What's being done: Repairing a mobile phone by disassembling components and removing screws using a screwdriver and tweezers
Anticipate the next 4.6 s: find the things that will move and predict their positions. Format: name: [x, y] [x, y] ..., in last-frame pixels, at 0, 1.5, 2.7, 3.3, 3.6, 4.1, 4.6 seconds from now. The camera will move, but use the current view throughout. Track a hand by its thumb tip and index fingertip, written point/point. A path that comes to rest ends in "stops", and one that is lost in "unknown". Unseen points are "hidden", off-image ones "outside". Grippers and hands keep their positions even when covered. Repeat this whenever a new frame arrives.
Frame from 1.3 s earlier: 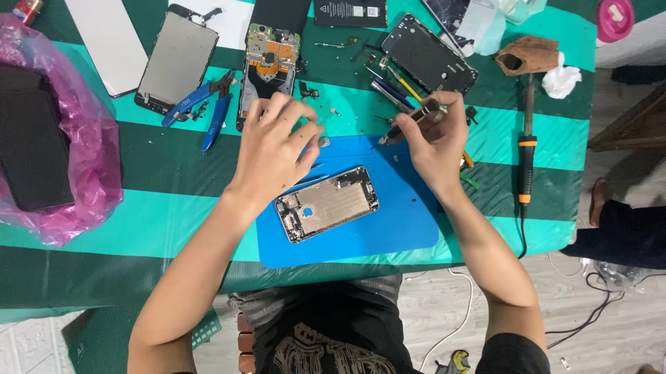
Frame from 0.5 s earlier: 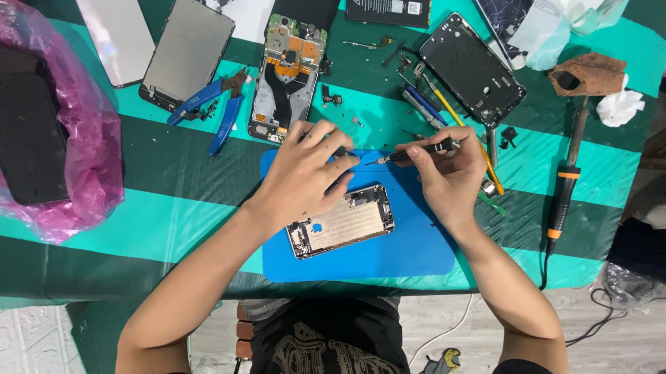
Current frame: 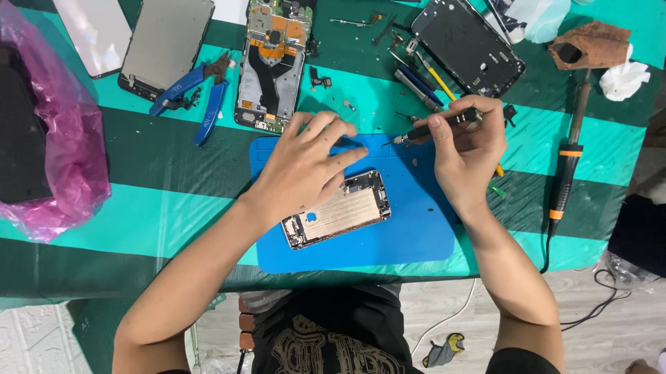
black precision screwdriver: [437, 126] [420, 133] [395, 157] [332, 179] [381, 163] [456, 128] [326, 182]
left hand: [343, 160]/[359, 155] [242, 86]/[259, 91] [252, 161]/[251, 155] [281, 172]/[285, 164] [315, 164]/[297, 170] [355, 158]/[355, 155] [268, 162]/[265, 161]
right hand: [437, 115]/[453, 106] [414, 123]/[432, 119] [381, 158]/[399, 141] [323, 187]/[330, 178] [364, 169]/[380, 154] [447, 126]/[483, 103] [316, 190]/[321, 191]

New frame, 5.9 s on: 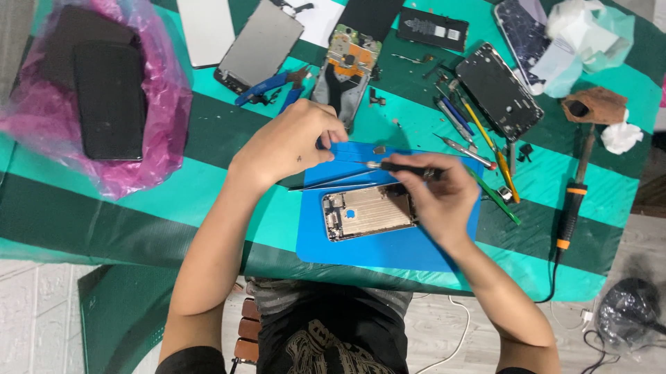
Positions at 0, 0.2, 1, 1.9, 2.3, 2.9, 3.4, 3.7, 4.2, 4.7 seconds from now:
black precision screwdriver: [404, 169] [455, 159] [460, 159] [467, 174] [470, 177] [463, 210] [460, 207] [457, 207] [455, 211] [455, 213]
left hand: [332, 156]/[339, 144] [392, 176]/[402, 153] [418, 180]/[425, 176] [408, 176]/[416, 180] [413, 177]/[419, 181] [399, 203]/[413, 211] stops
right hand: [391, 171]/[407, 161] [458, 157]/[479, 132] [465, 155]/[482, 131] [461, 171]/[496, 147] [461, 175]/[502, 150] [438, 208]/[461, 187] [437, 205]/[454, 182] [433, 205]/[450, 184] [430, 207]/[443, 189] [439, 213]/[430, 203]

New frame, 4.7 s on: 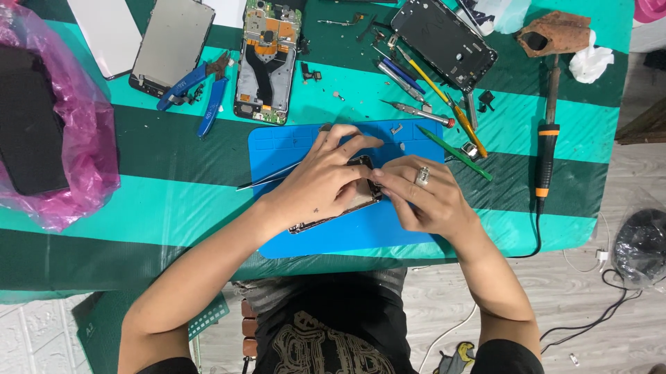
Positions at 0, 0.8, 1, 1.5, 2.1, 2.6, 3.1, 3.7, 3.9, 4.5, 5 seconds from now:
black precision screwdriver: [400, 181] [404, 173] [407, 172] [403, 173] [404, 173] [420, 161] [453, 144] [437, 142] [446, 135] [390, 137] [413, 123]
left hand: [352, 182]/[364, 186] [354, 180]/[360, 186] [355, 180]/[362, 186] [358, 179]/[362, 186] [357, 181]/[360, 184] [365, 184]/[366, 181] [343, 140]/[341, 147] [323, 134]/[328, 138] [321, 123]/[330, 126] [238, 101]/[255, 98] [293, 131]/[288, 128]
right hand: [384, 183]/[370, 175] [384, 177]/[371, 172] [376, 177]/[375, 172] [376, 188]/[366, 179] [377, 177]/[374, 168] [406, 158]/[433, 129] [445, 139]/[488, 109] [428, 136]/[466, 106] [438, 128]/[480, 98] [384, 118]/[401, 130] [387, 119]/[399, 114]

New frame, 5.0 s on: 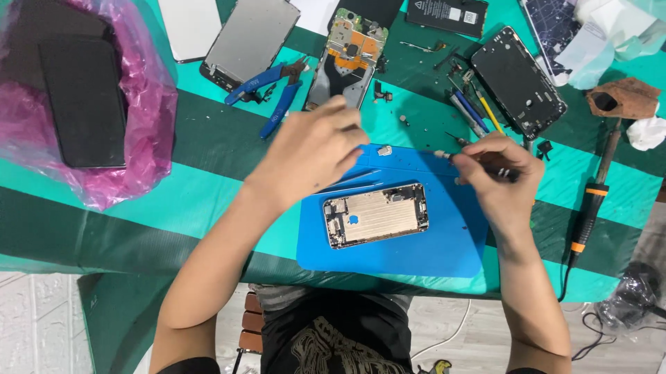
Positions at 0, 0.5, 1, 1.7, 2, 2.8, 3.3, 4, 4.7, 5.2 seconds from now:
black precision screwdriver: [479, 166] [506, 159] [517, 161] [480, 179] [487, 189] [494, 206] [498, 216] [522, 227] [515, 245] [511, 244]
small silver metal plate: [384, 151] [387, 151] [403, 157] [439, 199] [441, 210] hidden hidden hidden hidden [394, 157]
left hand: [359, 152]/[355, 149] [386, 143]/[374, 146] [397, 154]/[394, 153] [430, 187]/[442, 199] [430, 210]/[432, 223] [430, 253]/[437, 263] [428, 230]/[437, 253] [390, 161]/[391, 175] [396, 166]/[394, 173] [402, 178]/[388, 190]
right hand: [452, 156]/[466, 154] [488, 143]/[493, 149] [499, 144]/[504, 151] [430, 195]/[449, 203] [436, 209]/[461, 213] unknown

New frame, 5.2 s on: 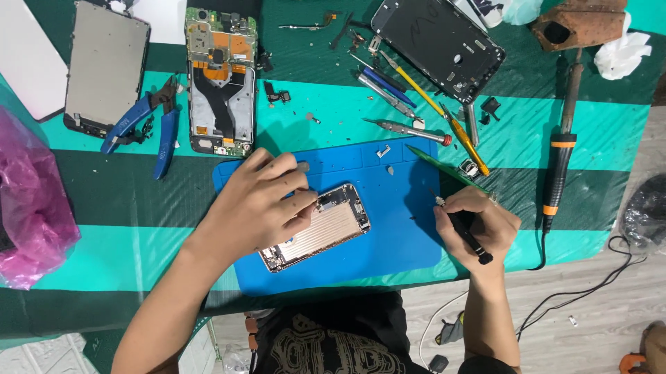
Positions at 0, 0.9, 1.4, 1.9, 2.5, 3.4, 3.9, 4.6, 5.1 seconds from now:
black precision screwdriver: [462, 230] [428, 167] [411, 131] [416, 132] [420, 136] [408, 139] [391, 140] stops
opened phone with orange and green circuit board: [222, 83] [222, 83] [222, 83] [222, 83] [183, 72] [194, 74] [197, 77] [196, 85] [196, 85]
blue-handled cutting pliers: [152, 121] [152, 121] [152, 121] [152, 121] [143, 121] [128, 122] [141, 123] stops
left hand: [312, 192]/[300, 208] [239, 147]/[251, 147] [223, 132]/[220, 130] [228, 122]/[214, 106] [196, 110]/[182, 99] [219, 109]/[198, 112] [230, 108]/[208, 111] [322, 170]/[316, 168] [306, 165]/[307, 161]
right hand: [437, 202]/[445, 210] [386, 158]/[383, 161] [385, 145]/[440, 73] [389, 146]/[437, 86] [394, 149]/[444, 86] [393, 143]/[428, 86] [373, 148]/[404, 102] stops

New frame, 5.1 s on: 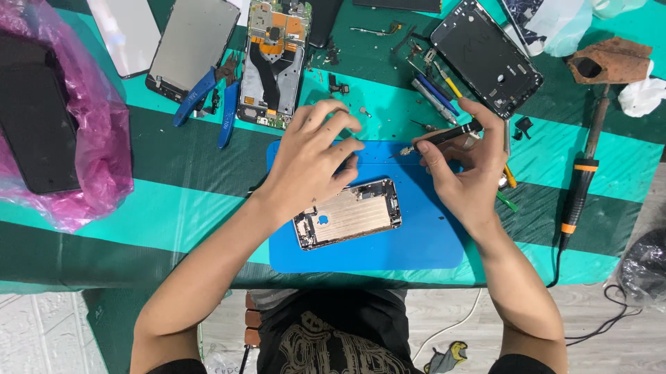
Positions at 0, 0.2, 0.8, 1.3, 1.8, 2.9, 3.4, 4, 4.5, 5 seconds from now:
black precision screwdriver: [441, 137] [441, 137] [444, 137] [441, 138] [453, 134] [470, 160] [461, 173] [465, 184] [446, 208] [471, 214]
left hand: [357, 150]/[357, 146] [361, 150]/[356, 151] [359, 150]/[366, 146] [367, 158]/[368, 159] [370, 149]/[372, 148] [400, 177]/[392, 147] [398, 171]/[388, 152] [402, 184]/[398, 170] [404, 203]/[415, 183] [398, 198]/[396, 151]
right hand: [421, 139]/[461, 104] [419, 140]/[460, 103] [423, 140]/[462, 104] [420, 141]/[459, 104] [430, 134]/[473, 99] [452, 161]/[507, 138] [438, 174]/[498, 156] [437, 181]/[500, 160] [424, 207]/[447, 188] [446, 209]/[508, 206]

